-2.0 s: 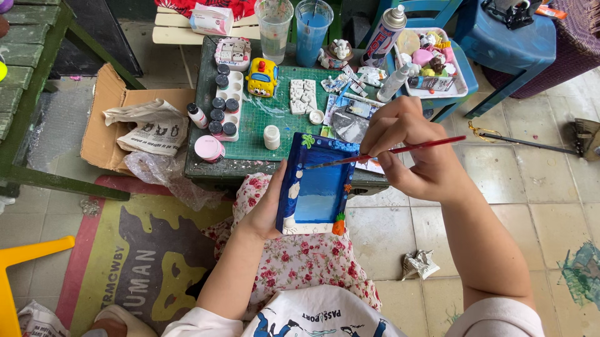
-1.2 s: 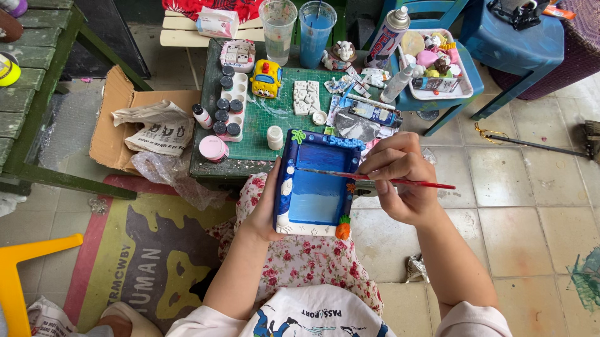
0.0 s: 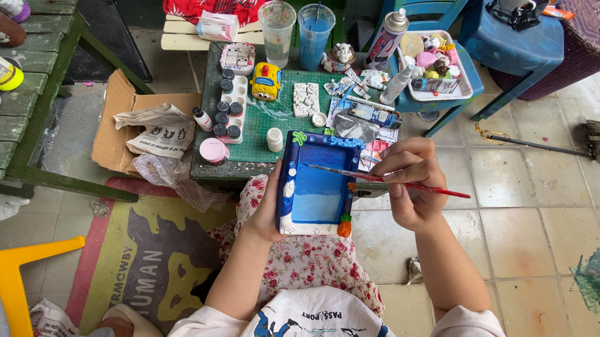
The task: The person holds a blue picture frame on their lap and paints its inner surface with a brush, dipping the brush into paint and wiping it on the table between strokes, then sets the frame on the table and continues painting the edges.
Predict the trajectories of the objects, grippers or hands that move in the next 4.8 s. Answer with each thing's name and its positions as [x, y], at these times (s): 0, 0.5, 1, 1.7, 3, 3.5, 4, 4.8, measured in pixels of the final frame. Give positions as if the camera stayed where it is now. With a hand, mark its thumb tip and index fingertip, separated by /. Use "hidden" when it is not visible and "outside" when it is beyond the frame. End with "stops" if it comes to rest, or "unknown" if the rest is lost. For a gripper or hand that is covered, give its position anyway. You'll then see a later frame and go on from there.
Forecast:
blue decorated picture frame: [318, 184] [323, 163] [320, 147] [273, 117] [276, 119] [290, 129] [302, 137] [300, 137]
red-handled paintbrush: [385, 181] [381, 160] [389, 146] [369, 148] [358, 144] [334, 156] [323, 162] [314, 161]
left hand: [280, 160]/[322, 162] [289, 144]/[326, 146] [286, 131]/[320, 131] [247, 114]/[282, 96] [250, 117]/[283, 103] [262, 122]/[295, 113] [273, 133]/[299, 126] [273, 132]/[299, 125]
right hand: [388, 176]/[394, 175] [384, 159]/[393, 157] [394, 147]/[400, 146] [380, 153]/[378, 153] [368, 150]/[365, 146] [345, 158]/[345, 159] [329, 163]/[329, 162] [318, 160]/[315, 159]

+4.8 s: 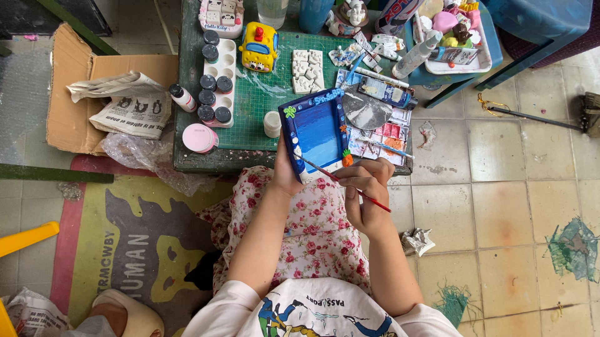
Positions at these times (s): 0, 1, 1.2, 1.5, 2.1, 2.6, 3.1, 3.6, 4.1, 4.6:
right hand: [349, 181]/[346, 182] [357, 179]/[356, 181] [358, 180]/[355, 182] [360, 181]/[358, 183] [361, 180]/[358, 183] [354, 178]/[353, 180] [355, 174]/[355, 178] [359, 175]/[355, 176] [358, 175]/[355, 176] [347, 181]/[345, 180]

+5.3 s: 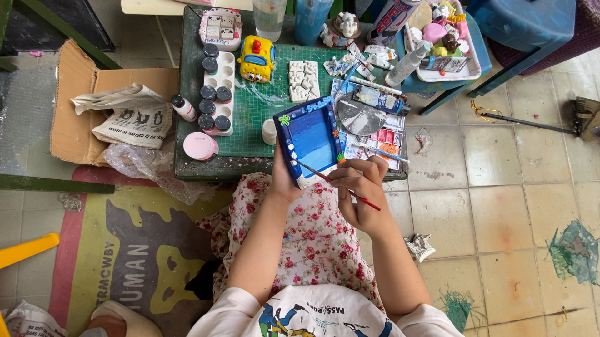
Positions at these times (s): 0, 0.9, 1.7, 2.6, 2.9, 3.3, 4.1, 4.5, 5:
blue decorated picture frame: [308, 142] [302, 139] [308, 145] [304, 140] [291, 136] [270, 131] stops
red-handled paintbrush: [338, 185] [408, 152] [343, 164] [337, 174] [393, 139] [361, 150] [381, 171] [317, 197] [314, 197]
left hand: [278, 137]/[309, 128] [268, 132]/[304, 120] [275, 134]/[312, 127] [272, 135]/[305, 123] [258, 134]/[293, 116] [242, 142]/[265, 120] [243, 146]/[264, 120] [245, 150]/[261, 124] [244, 151]/[262, 124]
right hand: [341, 183]/[337, 182] [413, 152]/[412, 150] [349, 166]/[346, 165] [342, 180]/[340, 175] [402, 141]/[400, 140] [360, 152]/[359, 151] [380, 172]/[381, 168] [323, 202]/[324, 201] [320, 202]/[322, 201]

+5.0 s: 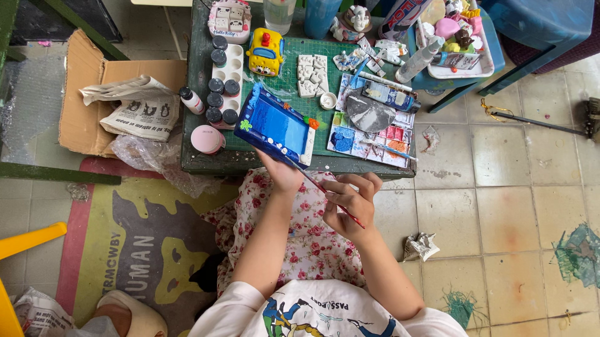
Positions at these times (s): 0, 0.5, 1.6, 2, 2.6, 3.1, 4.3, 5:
blue decorated picture frame: [276, 127] [275, 128] [277, 126] [277, 125] [277, 126] [276, 127] [319, 143] [320, 144]
red-handled paintbrush: [324, 192] [326, 191] [337, 187] [333, 191] [328, 192] [330, 193] [351, 183] [346, 187]
left hand: [254, 145]/[272, 119] [254, 147]/[268, 120] [254, 146]/[271, 119] [254, 145]/[270, 119] [256, 146]/[272, 119] [256, 146]/[270, 119] [288, 134]/[322, 126] [288, 135]/[321, 128]
right hand: [330, 198]/[333, 196] [332, 197]/[335, 197] [343, 189]/[345, 191] [341, 193]/[344, 194] [332, 199]/[334, 197] [335, 199]/[337, 197] [353, 178]/[358, 180] [348, 184]/[351, 183]

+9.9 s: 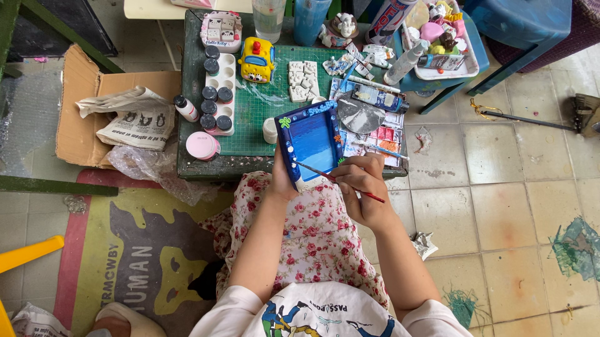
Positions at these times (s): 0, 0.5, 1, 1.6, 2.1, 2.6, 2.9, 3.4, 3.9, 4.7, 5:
red-handled paintbrush: [340, 182] [338, 178] [339, 178] [349, 171] [352, 185] [341, 185] [337, 186] [339, 186] [335, 187] [339, 181] [344, 182]
left hand: [279, 138]/[310, 129] [279, 138]/[311, 131] [282, 137]/[317, 133] [285, 136]/[321, 132] [281, 131]/[325, 126] [280, 134]/[320, 128] [281, 136]/[318, 131] stops
right hand: [342, 178]/[344, 178] [339, 176]/[343, 175] [342, 175]/[346, 175] [354, 167]/[357, 169] [357, 184]/[361, 185] [344, 182]/[347, 184] [339, 182]/[340, 182] [342, 183]/[343, 183] [334, 182]/[335, 181] [340, 177]/[342, 176] [345, 178]/[348, 179]

